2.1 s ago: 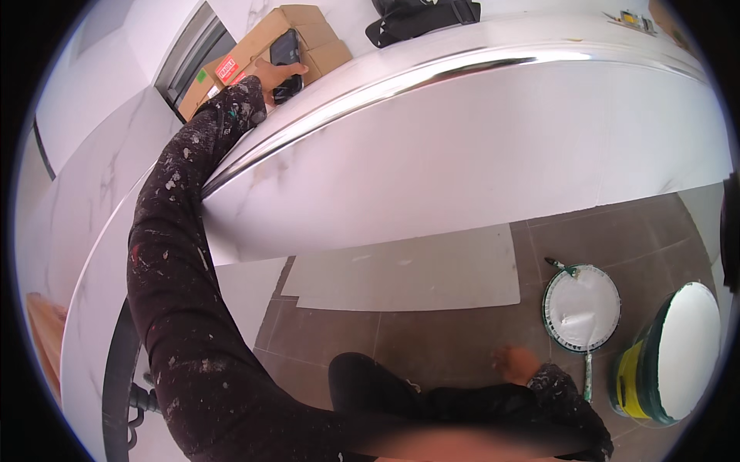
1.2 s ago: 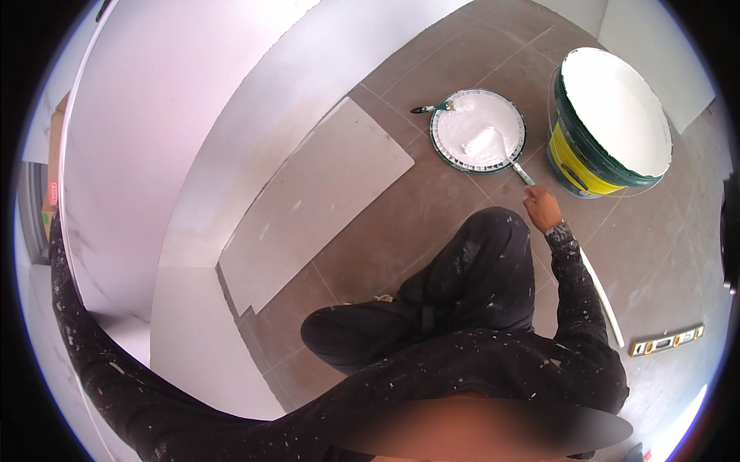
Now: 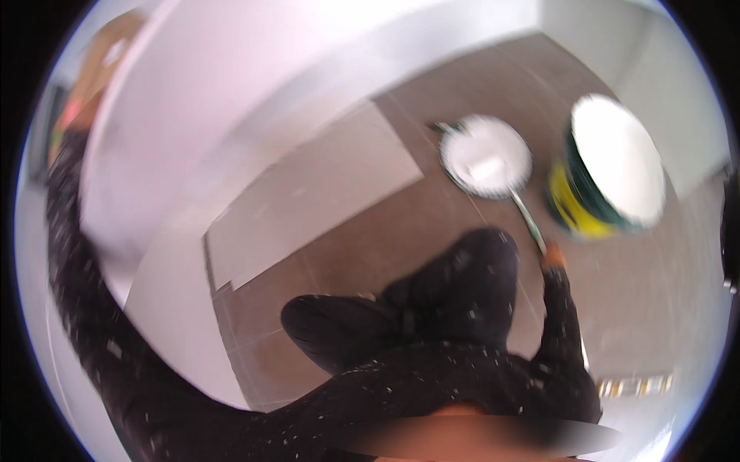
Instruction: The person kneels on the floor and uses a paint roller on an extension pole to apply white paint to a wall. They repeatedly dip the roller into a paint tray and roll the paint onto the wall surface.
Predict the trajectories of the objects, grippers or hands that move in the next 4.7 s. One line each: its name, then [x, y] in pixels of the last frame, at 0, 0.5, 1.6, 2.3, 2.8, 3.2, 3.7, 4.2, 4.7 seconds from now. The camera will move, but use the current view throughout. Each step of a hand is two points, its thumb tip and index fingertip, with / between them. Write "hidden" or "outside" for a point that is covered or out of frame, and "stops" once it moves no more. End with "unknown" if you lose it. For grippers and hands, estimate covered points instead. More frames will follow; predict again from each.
paint roller on white extension pole: [553, 259] [533, 253] [528, 269] [535, 256] [391, 190] [373, 165] [347, 156] [269, 201] [266, 205]
left hand: [146, 88]/[129, 80] [182, 126]/[173, 92] [345, 298]/[337, 288] [377, 266]/[377, 256] [406, 159]/[408, 160] [357, 135]/[360, 137] [383, 152]/[382, 147] [305, 180]/[305, 177] [292, 180]/[295, 180]
right hand: [544, 253]/[546, 246] [524, 247]/[533, 240] [533, 290]/[533, 294] [541, 302]/[546, 311] [493, 219]/[489, 197] [527, 235]/[532, 230] [474, 202]/[482, 198] [381, 214]/[391, 207] [369, 212]/[377, 207]

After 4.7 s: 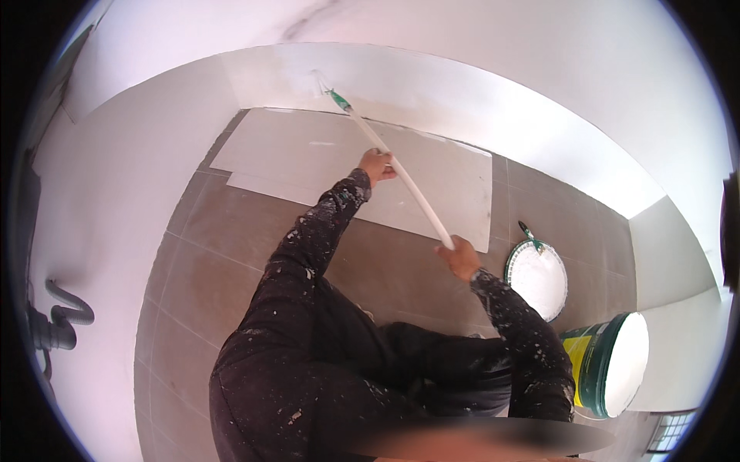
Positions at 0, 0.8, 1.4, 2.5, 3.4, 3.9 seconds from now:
paint roller on white extension pole: [391, 159] [528, 226] [501, 209] [420, 172] [475, 195] [470, 187]
left hand: [392, 153]/[391, 155] [537, 240]/[528, 234] [511, 224]/[502, 219] [435, 191]/[432, 189] [475, 185]/[474, 187] [474, 242]/[470, 229]
right hand: [437, 248]/[445, 249] [537, 335]/[540, 339] [524, 314]/[528, 310] [464, 264]/[471, 265] [514, 299]/[524, 293] [510, 298]/[514, 299]

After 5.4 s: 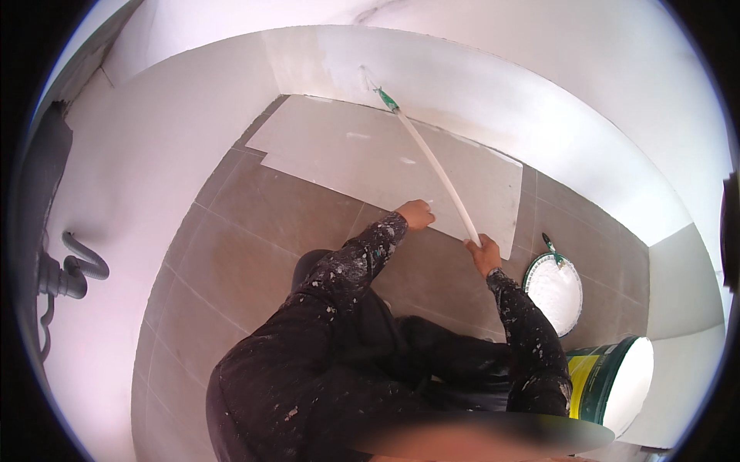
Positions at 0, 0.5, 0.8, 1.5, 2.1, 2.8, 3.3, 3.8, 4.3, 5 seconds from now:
paint roller on white extension pole: [428, 154] [414, 148] [433, 152] [554, 249] [516, 231] [538, 375] [531, 387] [508, 416] [501, 418] [560, 317]
left hand: [431, 218]/[426, 218] [433, 208]/[426, 207] [424, 211]/[418, 206] [558, 259]/[556, 262] [505, 204]/[507, 208] outside [506, 350]/[535, 341] [417, 275]/[428, 264] [423, 288]/[432, 276] [572, 302]/[562, 295]
right hand: [464, 238]/[471, 240] [452, 233]/[461, 234] [473, 237]/[481, 238] [546, 345]/[546, 346] [524, 342]/[520, 345] [520, 405]/[530, 395] [511, 417]/[521, 405] [492, 427]/[489, 430] [488, 431]/[477, 436] [543, 374]/[540, 376]

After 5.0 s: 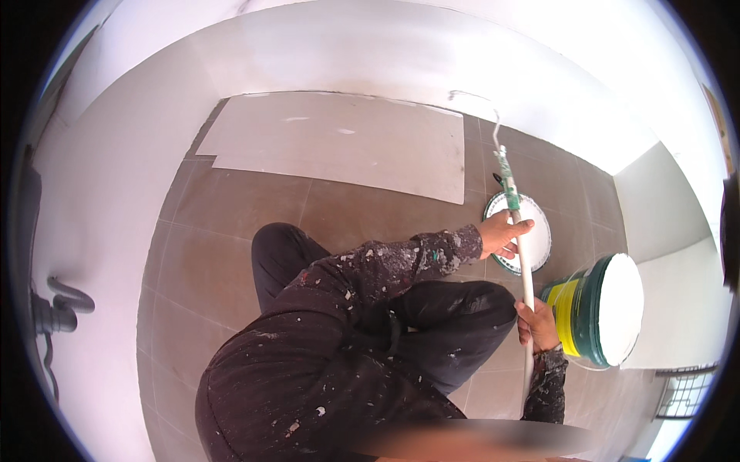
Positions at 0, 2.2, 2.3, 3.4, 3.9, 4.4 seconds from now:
paint roller on white extension pole: [521, 243] [395, 131] [397, 132] [445, 145] [395, 127] [440, 146]
left hand: [529, 225]/[520, 223] [378, 169]/[381, 164] [380, 170]/[384, 165] [360, 160]/[362, 153] [365, 162]/[365, 154] [373, 161]/[376, 153]
right hand: [518, 303]/[517, 307] [429, 189]/[434, 201] [438, 195]/[443, 209] [484, 209]/[487, 222] [431, 186]/[438, 199] [475, 209]/[478, 223]

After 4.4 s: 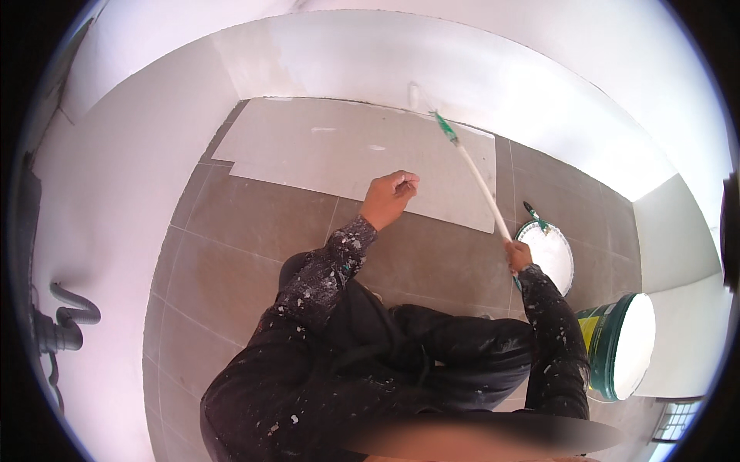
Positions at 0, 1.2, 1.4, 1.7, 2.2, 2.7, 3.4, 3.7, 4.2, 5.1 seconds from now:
paint roller on white extension pole: [474, 171] [480, 166] [482, 169] [463, 159] [518, 187] [481, 175] [493, 184] [517, 194] [511, 191] [528, 201]
left hand: [413, 190]/[415, 182] [405, 196]/[405, 191] [413, 198]/[413, 194] [407, 203]/[407, 198] [405, 202]/[404, 196] [395, 204]/[395, 201] [399, 206]/[398, 203] [394, 205]/[394, 203] [403, 207]/[402, 203] [401, 206]/[399, 203]
right hand: [505, 239]/[507, 253] [510, 239]/[508, 251] [512, 246]/[510, 259] [496, 230]/[495, 243] [538, 262]/[534, 273] [506, 238]/[504, 250] [515, 254]/[513, 266] [532, 264]/[528, 275] [532, 260]/[529, 271] [542, 270]/[537, 281]

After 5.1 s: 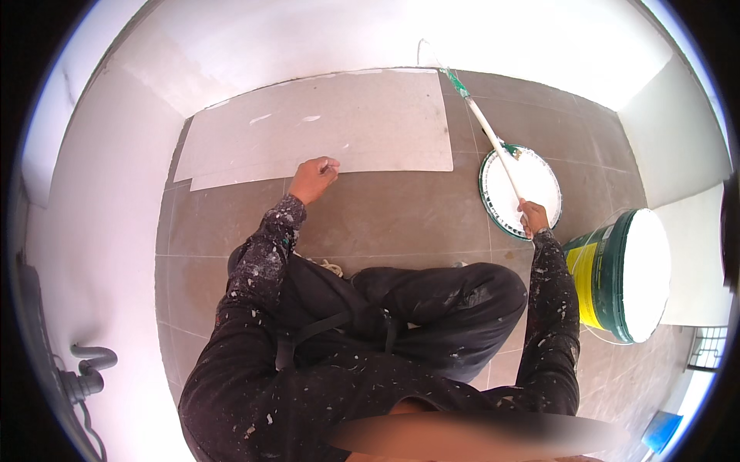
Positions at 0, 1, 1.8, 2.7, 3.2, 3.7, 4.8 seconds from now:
paint roller on white extension pole: [486, 127] [361, 100] [387, 121] [374, 121] [381, 121] [416, 112] [354, 140]
left hand: [336, 170]/[336, 167] [335, 157]/[335, 150] [366, 97]/[373, 99] [341, 87]/[351, 88] [348, 94]/[358, 96] [380, 88]/[386, 92] [362, 148]/[371, 144]
right hand: [522, 199]/[519, 213] [418, 152]/[426, 167] [457, 228]/[464, 196] [446, 238]/[446, 200] [469, 231]/[461, 194] [516, 195]/[507, 167] [417, 260]/[417, 247]

